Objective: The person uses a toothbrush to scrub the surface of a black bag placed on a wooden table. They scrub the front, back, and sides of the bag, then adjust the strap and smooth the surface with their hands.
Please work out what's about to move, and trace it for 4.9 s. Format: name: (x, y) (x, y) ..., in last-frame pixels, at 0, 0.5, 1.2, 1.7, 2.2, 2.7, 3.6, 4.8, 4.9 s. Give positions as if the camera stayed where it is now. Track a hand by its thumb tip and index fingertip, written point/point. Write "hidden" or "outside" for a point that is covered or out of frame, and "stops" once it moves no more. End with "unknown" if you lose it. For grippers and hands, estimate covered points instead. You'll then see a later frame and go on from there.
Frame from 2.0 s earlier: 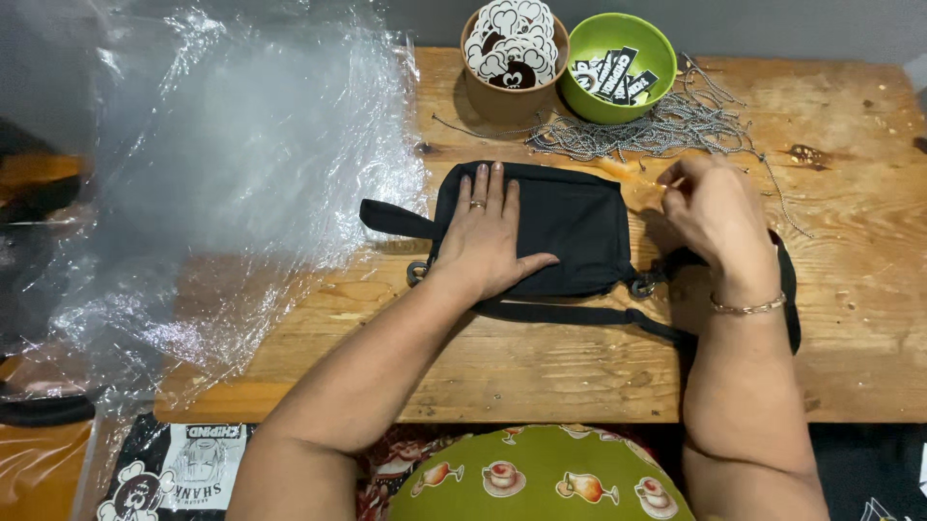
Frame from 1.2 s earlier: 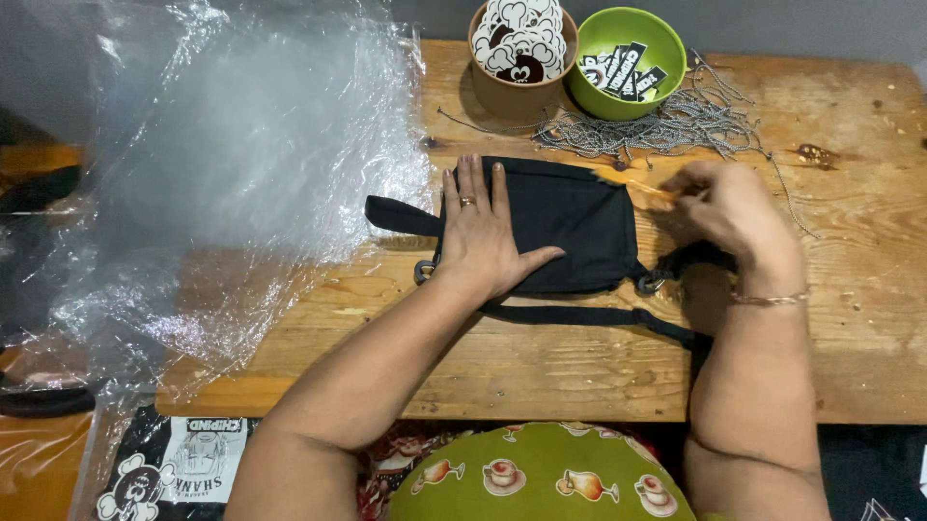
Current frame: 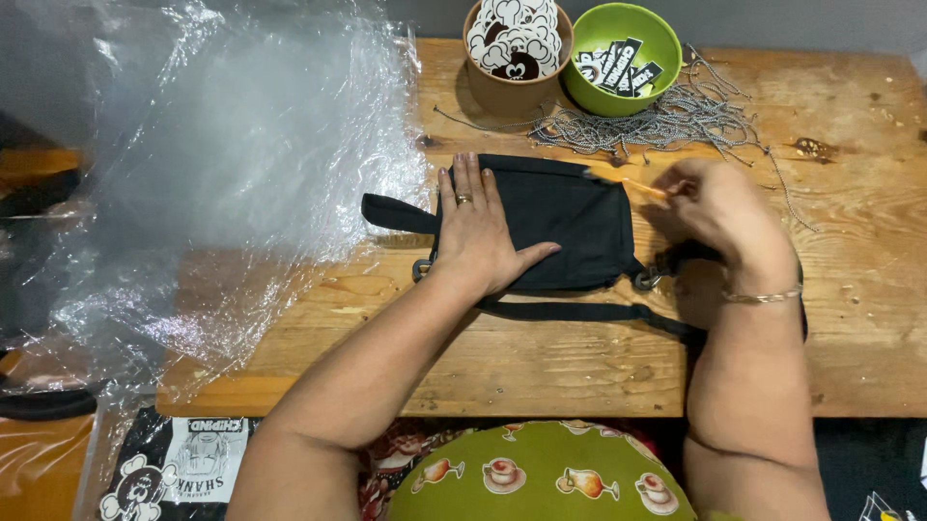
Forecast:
orange toothbrush: (652, 191) (658, 209) (663, 235) (667, 231) (683, 192) (675, 214) (647, 240) (632, 251) (650, 216)
left hand: (561, 246)/(487, 167) (554, 226)/(493, 167) (558, 246)/(492, 165) (558, 246)/(491, 166) (558, 246)/(491, 166) (557, 247)/(492, 166) (558, 247)/(492, 168) (547, 225)/(493, 167) (548, 225)/(491, 166)
right hand: (644, 210)/(655, 198) (678, 219)/(666, 205) (685, 238)/(667, 232) (684, 234)/(670, 228) (709, 203)/(696, 194) (700, 221)/(685, 210) (663, 243)/(648, 237) (649, 251)/(631, 250) (665, 223)/(651, 211)

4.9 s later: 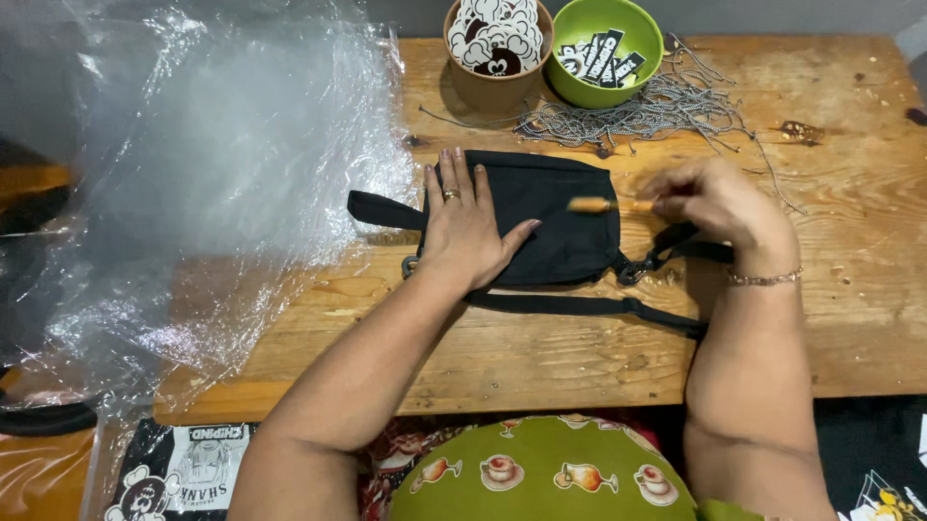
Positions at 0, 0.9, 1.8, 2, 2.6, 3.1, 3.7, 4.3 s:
orange toothbrush: (639, 207) (636, 177) (569, 172) (540, 187) (622, 141) (555, 146) (564, 149) (564, 149)
left hand: (538, 220)/(479, 164) (541, 217)/(489, 157) (543, 211)/(486, 139) (540, 210)/(492, 145) (537, 220)/(514, 172) (538, 228)/(513, 179) stops
right hand: (654, 213)/(640, 202) (653, 188)/(640, 175) (607, 191)/(575, 172) (573, 200)/(545, 183) (649, 161)/(634, 145) (574, 153)/(556, 145) (596, 206)/(594, 196) (575, 281)/(577, 206)

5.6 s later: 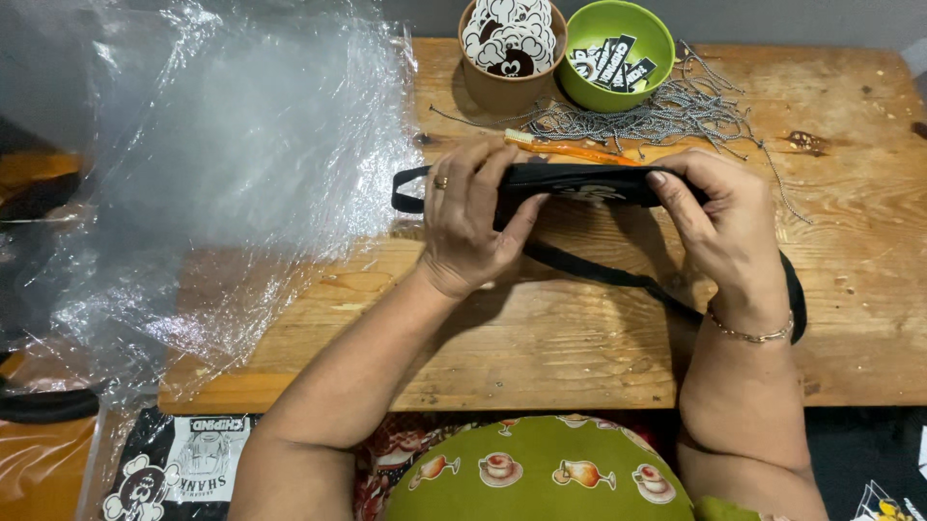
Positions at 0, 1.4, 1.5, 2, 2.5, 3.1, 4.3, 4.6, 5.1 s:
black fabric bag with strap: (568, 185) (560, 234) (552, 234) stops
left hand: (543, 191)/(512, 152) (511, 178)/(482, 172) (493, 180)/(473, 170) (529, 205)/(543, 143) (526, 215)/(541, 148) (611, 142)/(612, 50) (631, 90)/(621, 130) (615, 86)/(642, 91) (521, 64)/(560, 63)
right hand: (655, 175)/(650, 180) (663, 151)/(656, 141) (676, 150)/(675, 134) (613, 181)/(605, 148) (730, 154)/(761, 92) (663, 104)/(648, 71) (626, 91)/(609, 54) (594, 106)/(595, 73) (572, 221)/(575, 166)

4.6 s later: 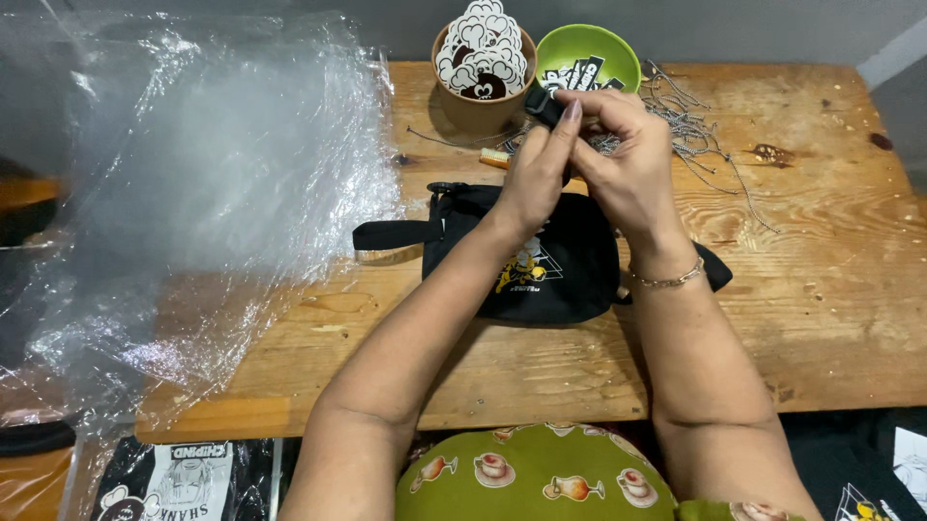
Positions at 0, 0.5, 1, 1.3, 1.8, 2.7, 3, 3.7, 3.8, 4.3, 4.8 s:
left hand: (578, 108)/(607, 111) (489, 88)/(528, 86) (443, 83)/(481, 79) (436, 94)/(471, 94) (556, 119)/(554, 96) (547, 130)/(551, 122) (546, 123)/(566, 124) (542, 127)/(566, 124) (563, 134)/(548, 120) (518, 246)/(526, 230) (510, 222)/(520, 206)
right hand: (560, 127)/(558, 96) (546, 237)/(547, 183) (584, 225)/(600, 219) (691, 221)/(682, 203) (655, 126)/(652, 112) (589, 208)/(581, 175) (594, 209)/(590, 204) (560, 177)/(569, 161) (563, 172)/(576, 152) (570, 161)/(575, 139) (576, 155)/(584, 135)

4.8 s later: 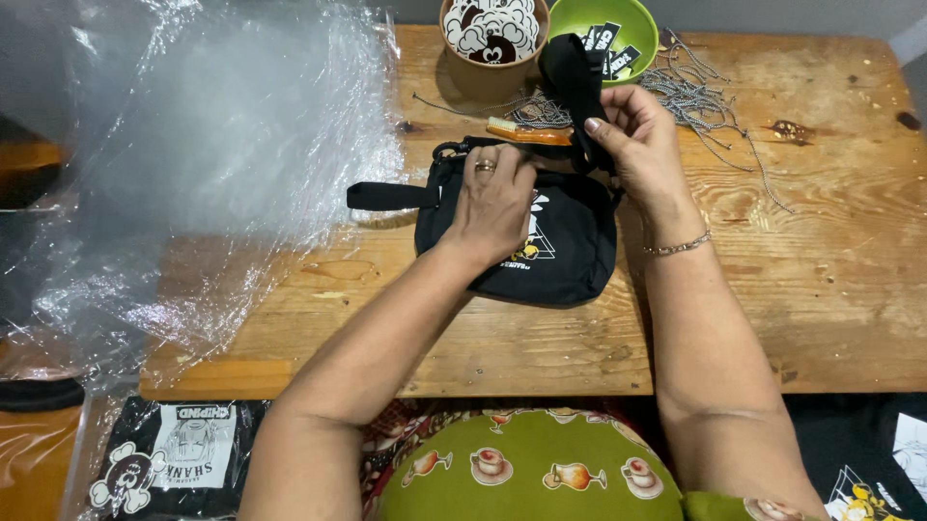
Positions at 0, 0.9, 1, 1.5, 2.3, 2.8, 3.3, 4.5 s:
black fabric bag with strap: (519, 232) (521, 229) (521, 229) (531, 243) (542, 285) (528, 284) (525, 273) (539, 268)
left hand: (515, 194)/(526, 177) (509, 180)/(524, 171) (510, 178)/(521, 174) (549, 183)/(535, 175) (563, 212)/(544, 203) (537, 215)/(518, 204) (535, 219)/(517, 203) (517, 230)/(507, 198)
right hand: (586, 125)/(596, 103) (588, 122)/(597, 101) (588, 121)/(596, 101) (570, 140)/(578, 121) (560, 226)/(579, 234) (550, 243)/(551, 233) (562, 240)/(564, 223) (567, 223)/(558, 199)

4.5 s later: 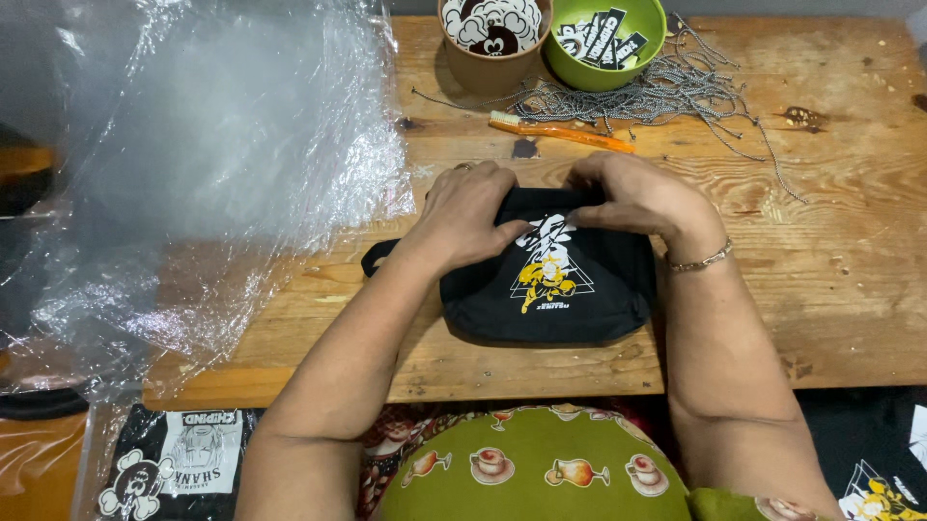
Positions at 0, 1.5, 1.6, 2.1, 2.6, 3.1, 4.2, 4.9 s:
black fabric bag with strap: (546, 266) (550, 256) (549, 251) (554, 258) (558, 273) (550, 267) (534, 249) (529, 256)
left hand: (523, 228)/(512, 195) (510, 182)/(508, 175) (509, 179)/(503, 171) (501, 187)/(501, 181) (514, 194)/(501, 202) (521, 182)/(493, 197) (518, 177)/(479, 181) (515, 186)/(493, 184)
right hand: (574, 219)/(564, 195) (534, 213)/(529, 198) (543, 198)/(540, 189) (534, 205)/(550, 207) (542, 211)/(565, 214) (573, 231)/(578, 208) (576, 199)/(580, 195) (554, 206)/(563, 190)

